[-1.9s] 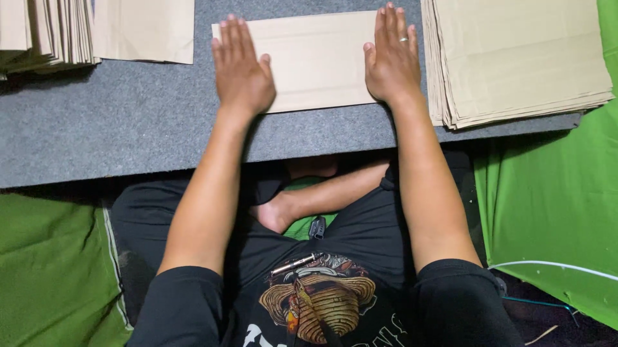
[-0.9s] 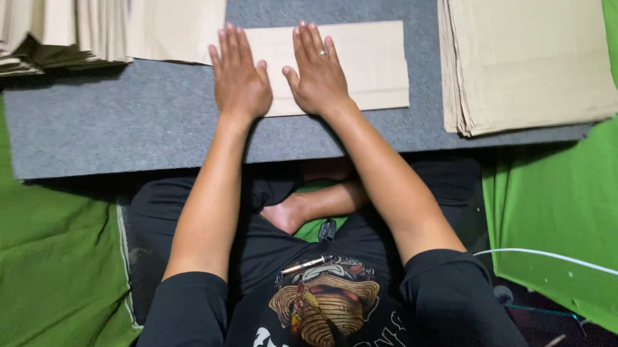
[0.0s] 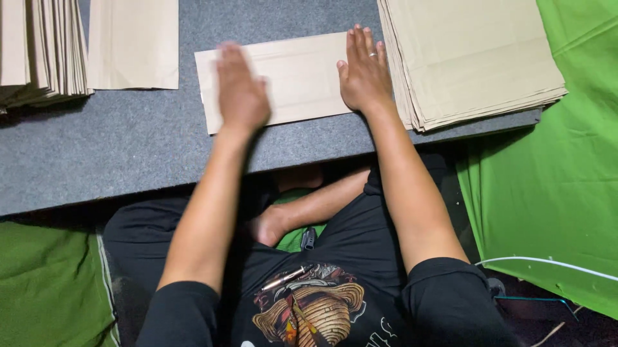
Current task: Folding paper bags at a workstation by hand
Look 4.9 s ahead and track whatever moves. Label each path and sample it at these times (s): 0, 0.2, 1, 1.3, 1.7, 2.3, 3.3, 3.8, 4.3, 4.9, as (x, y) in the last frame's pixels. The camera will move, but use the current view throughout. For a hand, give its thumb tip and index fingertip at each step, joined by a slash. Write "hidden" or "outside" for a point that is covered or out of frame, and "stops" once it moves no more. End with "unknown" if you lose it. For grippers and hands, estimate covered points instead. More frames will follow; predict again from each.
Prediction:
left hand: (261, 78)/(234, 46) (330, 82)/(312, 48) (242, 80)/(213, 52) (241, 80)/(212, 51) (238, 82)/(214, 53) (236, 81)/(212, 52) (244, 79)/(223, 51) (236, 81)/(212, 53) (232, 82)/(209, 54) (244, 76)/(219, 51)
right hand: (340, 61)/(351, 31) (340, 61)/(351, 31) (343, 61)/(352, 31) (299, 69)/(319, 31) (264, 86)/(270, 50) (324, 69)/(338, 35) (328, 69)/(338, 35) (280, 79)/(286, 38) (272, 78)/(280, 44) (332, 60)/(346, 30)

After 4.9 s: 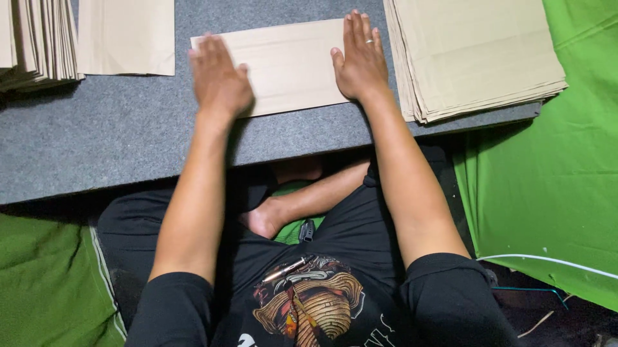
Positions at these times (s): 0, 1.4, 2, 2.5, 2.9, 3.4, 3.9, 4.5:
left hand: (244, 63)/(217, 36) (229, 67)/(203, 37) (226, 69)/(202, 38) (272, 69)/(241, 32) (327, 72)/(307, 34) (245, 67)/(214, 36) (238, 69)/(209, 38) (234, 69)/(207, 38)
right hand: (335, 48)/(349, 16) (259, 80)/(262, 40) (307, 58)/(322, 22) (323, 55)/(338, 20) (330, 55)/(339, 22) (331, 54)/(340, 20) (248, 75)/(251, 40) (282, 67)/(301, 26)

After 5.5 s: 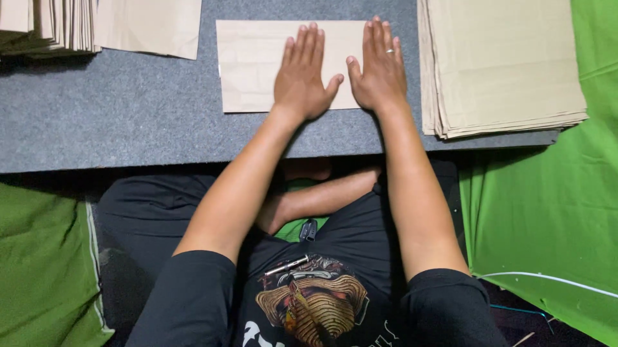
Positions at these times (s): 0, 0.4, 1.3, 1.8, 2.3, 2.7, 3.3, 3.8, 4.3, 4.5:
left hand: (342, 75)/(321, 30) (285, 68)/(250, 24) (252, 66)/(234, 29) (251, 67)/(233, 29) (313, 76)/(303, 34) (339, 73)/(321, 35) (274, 69)/(243, 31) (257, 62)/(243, 29) (262, 66)/(239, 27) (261, 65)/(239, 27)
right hand: (349, 56)/(369, 22) (351, 55)/(370, 21) (280, 65)/(292, 26) (350, 60)/(374, 24) (352, 59)/(374, 23) (351, 62)/(370, 28) (352, 62)/(371, 30) (258, 71)/(261, 35) (331, 59)/(353, 22) (344, 58)/(368, 23)

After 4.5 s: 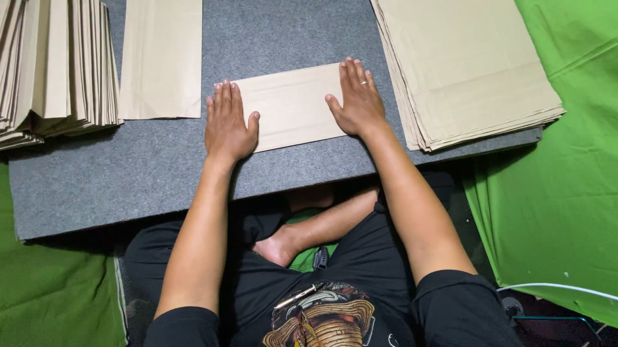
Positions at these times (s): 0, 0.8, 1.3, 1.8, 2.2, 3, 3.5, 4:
left hand: (256, 113)/(233, 84) (308, 107)/(285, 76) (252, 111)/(223, 85) (337, 98)/(328, 75) (308, 106)/(283, 77) (281, 105)/(253, 76) (315, 105)/(292, 76) (249, 110)/(218, 84)

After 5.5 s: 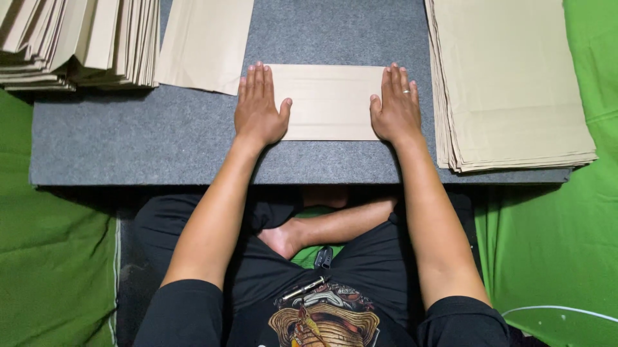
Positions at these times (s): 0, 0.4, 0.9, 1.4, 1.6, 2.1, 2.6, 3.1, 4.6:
left hand: (288, 98)/(265, 67) (284, 95)/(265, 66) (280, 96)/(264, 66) (278, 95)/(262, 65) (327, 101)/(321, 66) (343, 99)/(328, 67) (284, 95)/(261, 64) (347, 109)/(331, 72) (284, 96)/(263, 65)
right hand: (374, 96)/(387, 69) (287, 101)/(292, 71) (326, 98)/(339, 67) (367, 94)/(386, 67) (368, 95)/(385, 67) (371, 93)/(385, 66) (373, 94)/(386, 67) (372, 94)/(386, 66) (305, 105)/(316, 72)

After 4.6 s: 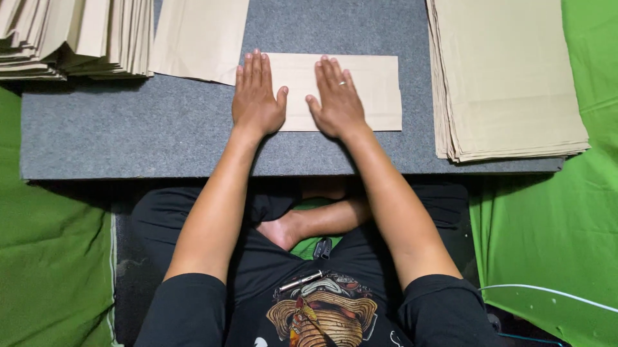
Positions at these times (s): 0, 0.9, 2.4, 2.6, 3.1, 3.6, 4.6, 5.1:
folded brown paper bag: (323, 93) (323, 93) (322, 90) (323, 93) (324, 96) (321, 98) (315, 101) (339, 86)
left hand: (285, 86)/(263, 55) (283, 86)/(261, 54) (261, 100)/(250, 88) (259, 102)/(251, 90) (260, 105)/(249, 84) (257, 107)/(255, 86) (255, 108)/(245, 82) (243, 80)/(250, 79)
right hand: (306, 96)/(317, 62) (369, 88)/(388, 59) (392, 98)/(396, 88) (391, 98)/(400, 84) (388, 100)/(399, 85) (390, 98)/(401, 86) (382, 97)/(393, 86) (436, 100)/(440, 74)

